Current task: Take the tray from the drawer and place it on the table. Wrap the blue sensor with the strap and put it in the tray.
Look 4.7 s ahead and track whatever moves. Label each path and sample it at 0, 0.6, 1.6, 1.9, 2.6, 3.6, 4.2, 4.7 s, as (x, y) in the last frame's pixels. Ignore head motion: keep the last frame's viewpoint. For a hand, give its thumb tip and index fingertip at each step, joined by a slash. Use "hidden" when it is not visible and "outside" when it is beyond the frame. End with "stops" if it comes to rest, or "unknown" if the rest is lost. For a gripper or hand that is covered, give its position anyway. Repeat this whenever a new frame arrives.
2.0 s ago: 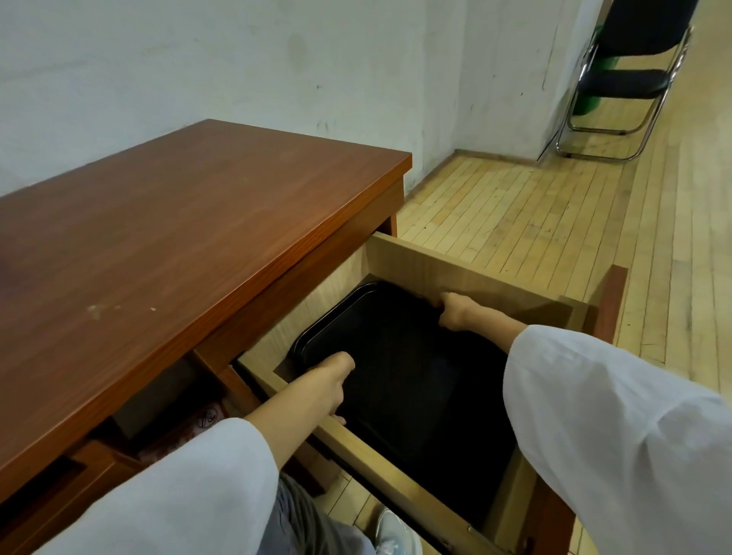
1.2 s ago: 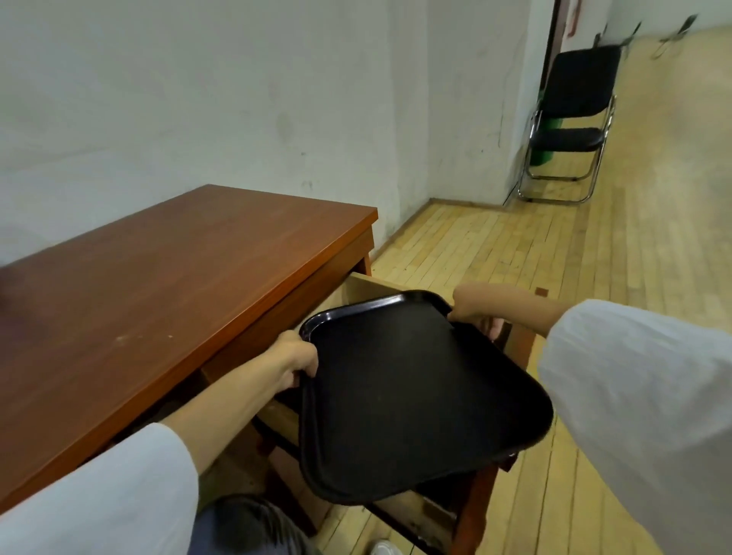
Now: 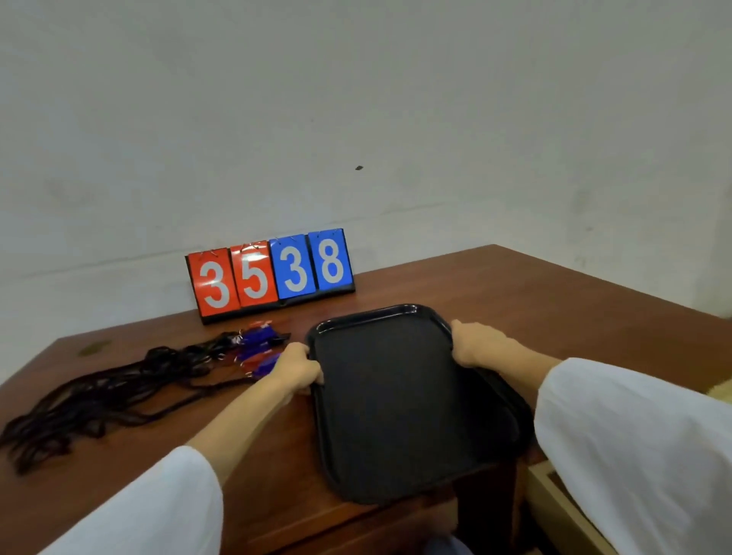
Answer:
black plastic tray: (406, 398) (368, 367) (367, 356) stops
blue whistle with black strap: (265, 366) hidden (253, 319) (278, 280) (270, 295) (269, 303) (258, 317) (237, 370)
left hand: (318, 381)/(321, 371) (294, 346)/(283, 335) (265, 345)/(261, 338) (217, 334)/(211, 320) (219, 365)/(231, 330) (239, 353)/(240, 364) (234, 362)/(236, 357) (226, 350)/(230, 352)
right hand: (453, 347)/(454, 333) (410, 336)/(410, 309) (244, 319)/(247, 338) (273, 266)/(267, 290) (262, 293)/(255, 306) (270, 305)/(259, 303) (265, 324)/(263, 309) (248, 368)/(238, 360)

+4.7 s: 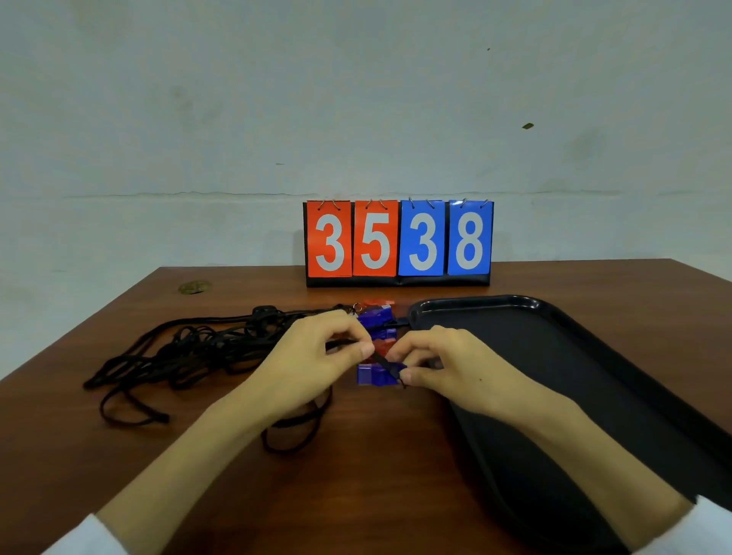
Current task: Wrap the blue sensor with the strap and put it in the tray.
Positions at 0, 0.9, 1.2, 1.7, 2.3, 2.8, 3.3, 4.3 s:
blue whistle with black strap: (380, 373) (435, 297) (394, 316) (412, 308) (353, 412) (400, 300) (429, 289) (352, 390)
left hand: (371, 342)/(377, 347) (383, 314)/(405, 374) (384, 356)/(387, 311) (403, 345)/(411, 379) (303, 260)/(363, 272) (344, 304)/(375, 354) (403, 365)/(403, 386) (319, 350)/(356, 323)
right hand: (394, 373)/(380, 358) (446, 306)/(445, 285) (412, 325)/(402, 305) (425, 316)/(421, 301) (373, 403)/(352, 386) (419, 312)/(412, 288) (446, 303)/(445, 275) (375, 391)/(348, 362)

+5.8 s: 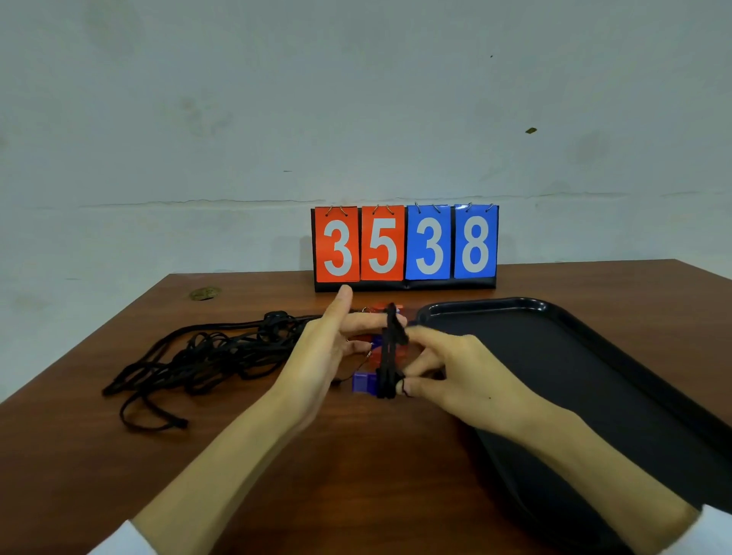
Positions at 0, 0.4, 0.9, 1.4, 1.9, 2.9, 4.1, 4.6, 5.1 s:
blue whistle with black strap: (377, 383) (383, 353) (406, 312) (413, 324) (392, 368) (392, 339) (395, 332) (394, 345) (441, 316)
left hand: (350, 289)/(404, 319) (359, 370)/(394, 336) (402, 351)/(406, 356) (405, 344)/(411, 349) (389, 339)/(411, 339) (397, 343)/(404, 334) (395, 346)/(395, 329) (389, 352)/(394, 345) (379, 350)/(389, 337)
right hand: (396, 382)/(378, 333) (406, 363)/(404, 329) (426, 323)/(413, 296) (432, 331)/(424, 301) (405, 371)/(390, 347) (408, 348)/(401, 325) (407, 354)/(397, 351) (404, 345)/(393, 335) (437, 326)/(438, 307)

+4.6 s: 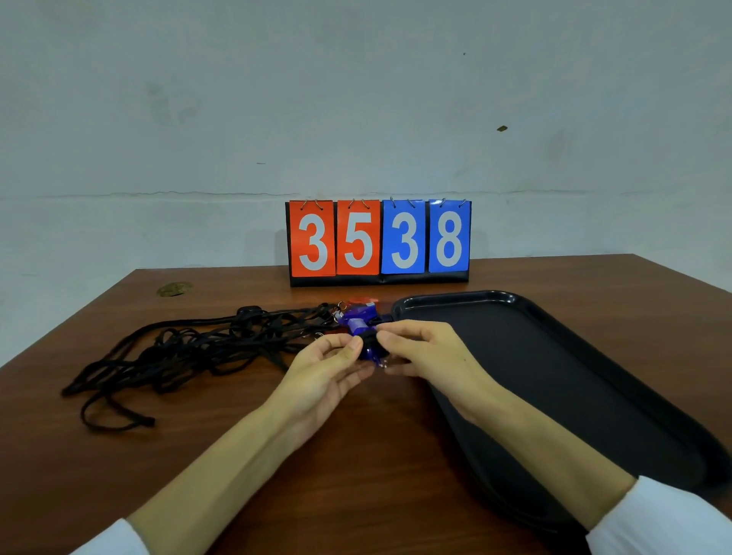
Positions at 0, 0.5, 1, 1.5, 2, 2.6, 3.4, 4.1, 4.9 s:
blue whistle with black strap: (367, 336) (413, 308) (433, 307) (442, 310) (451, 313) stops
blue whistle with black strap: (361, 312) (361, 312) (361, 312) (361, 312) (343, 289) (410, 267) (376, 285) (407, 285) (368, 335)
left hand: (363, 344)/(369, 337) (353, 342)/(363, 329) (293, 335)/(307, 325) (287, 331)/(301, 322) (297, 318)/(303, 298) (253, 294)/(263, 287) (354, 319)/(353, 295) (355, 374)/(367, 320) (351, 322)/(343, 341)
right hand: (378, 336)/(367, 327) (410, 318)/(412, 300) (427, 315)/(443, 293) (382, 297)/(379, 277) (338, 284)/(337, 264) (411, 246)/(395, 248) (360, 280)/(373, 275) (402, 276)/(390, 284) (372, 335)/(366, 311)

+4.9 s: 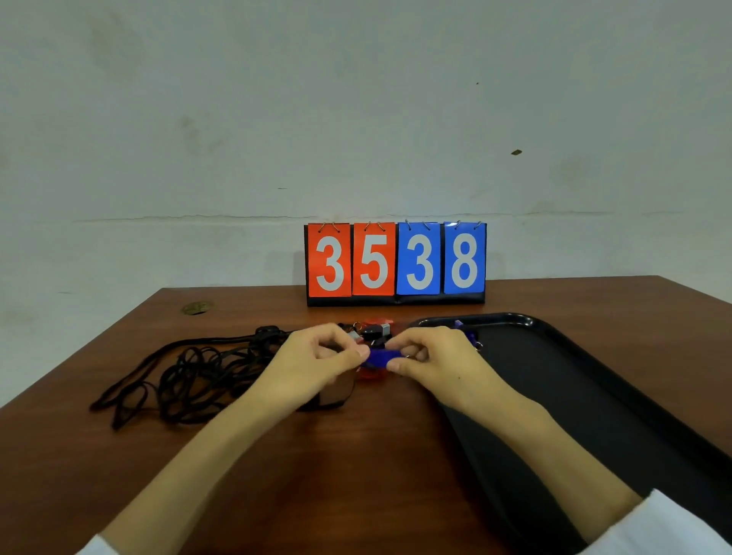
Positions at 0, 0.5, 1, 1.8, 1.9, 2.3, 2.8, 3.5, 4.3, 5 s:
blue whistle with black strap: (382, 358) (363, 392) (359, 361) (378, 322) (374, 328) (367, 339) (386, 319) (368, 360) (388, 311) (441, 298)
left hand: (365, 345)/(357, 364) (345, 322)/(370, 323) (266, 292)/(248, 284) (308, 311)/(302, 309) (313, 320)/(314, 310) (377, 346)/(386, 334) (386, 357)/(395, 375) (350, 303)/(386, 336) (325, 355)/(337, 341) (384, 391)/(383, 407)
right hand: (387, 358)/(381, 333) (372, 393)/(366, 374) (373, 369)/(371, 351) (392, 339)/(386, 320) (388, 343)/(382, 327) (382, 350)/(377, 337) (393, 332)/(394, 321) (380, 365)/(380, 354) (403, 330)/(403, 315) (447, 304)/(454, 298)

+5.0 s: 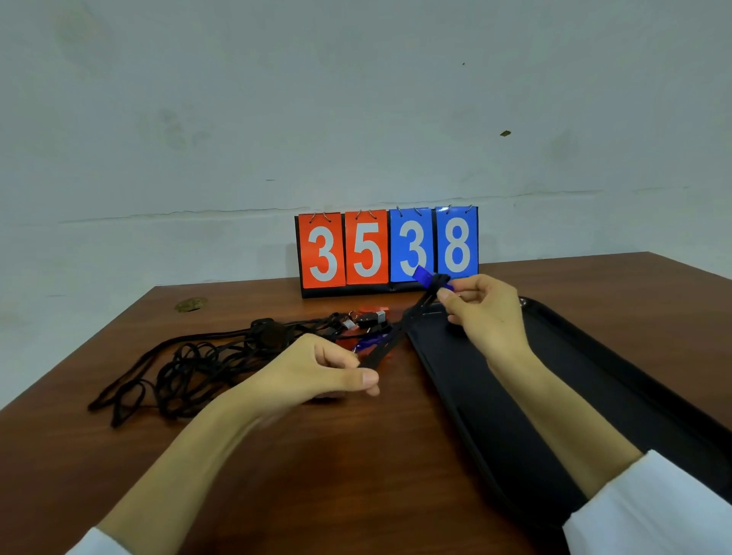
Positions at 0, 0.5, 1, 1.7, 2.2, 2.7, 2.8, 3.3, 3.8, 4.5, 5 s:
blue whistle with black strap: (433, 281) (409, 325) (360, 396) (400, 285) (406, 301) (388, 338) (373, 347) (346, 372) (369, 316) (395, 312) (382, 340)
left hand: (380, 376)/(380, 392) (347, 323)/(366, 341) (303, 336)/(341, 299) (366, 362)/(369, 372) (391, 371)/(389, 381) (362, 323)/(384, 341) (341, 302)/(376, 327) (323, 352)/(350, 318) (365, 346)/(369, 344) (384, 351)/(382, 356) (367, 327)/(375, 328)
right hand: (440, 288)/(447, 282) (414, 329)/(417, 316) (375, 394)/(373, 385) (411, 300)/(410, 292) (418, 309)/(420, 302) (393, 341)/(396, 329) (384, 351)/(386, 338) (365, 375)/(362, 363) (383, 331)/(377, 321) (407, 319)/(410, 311) (383, 345)/(387, 333)

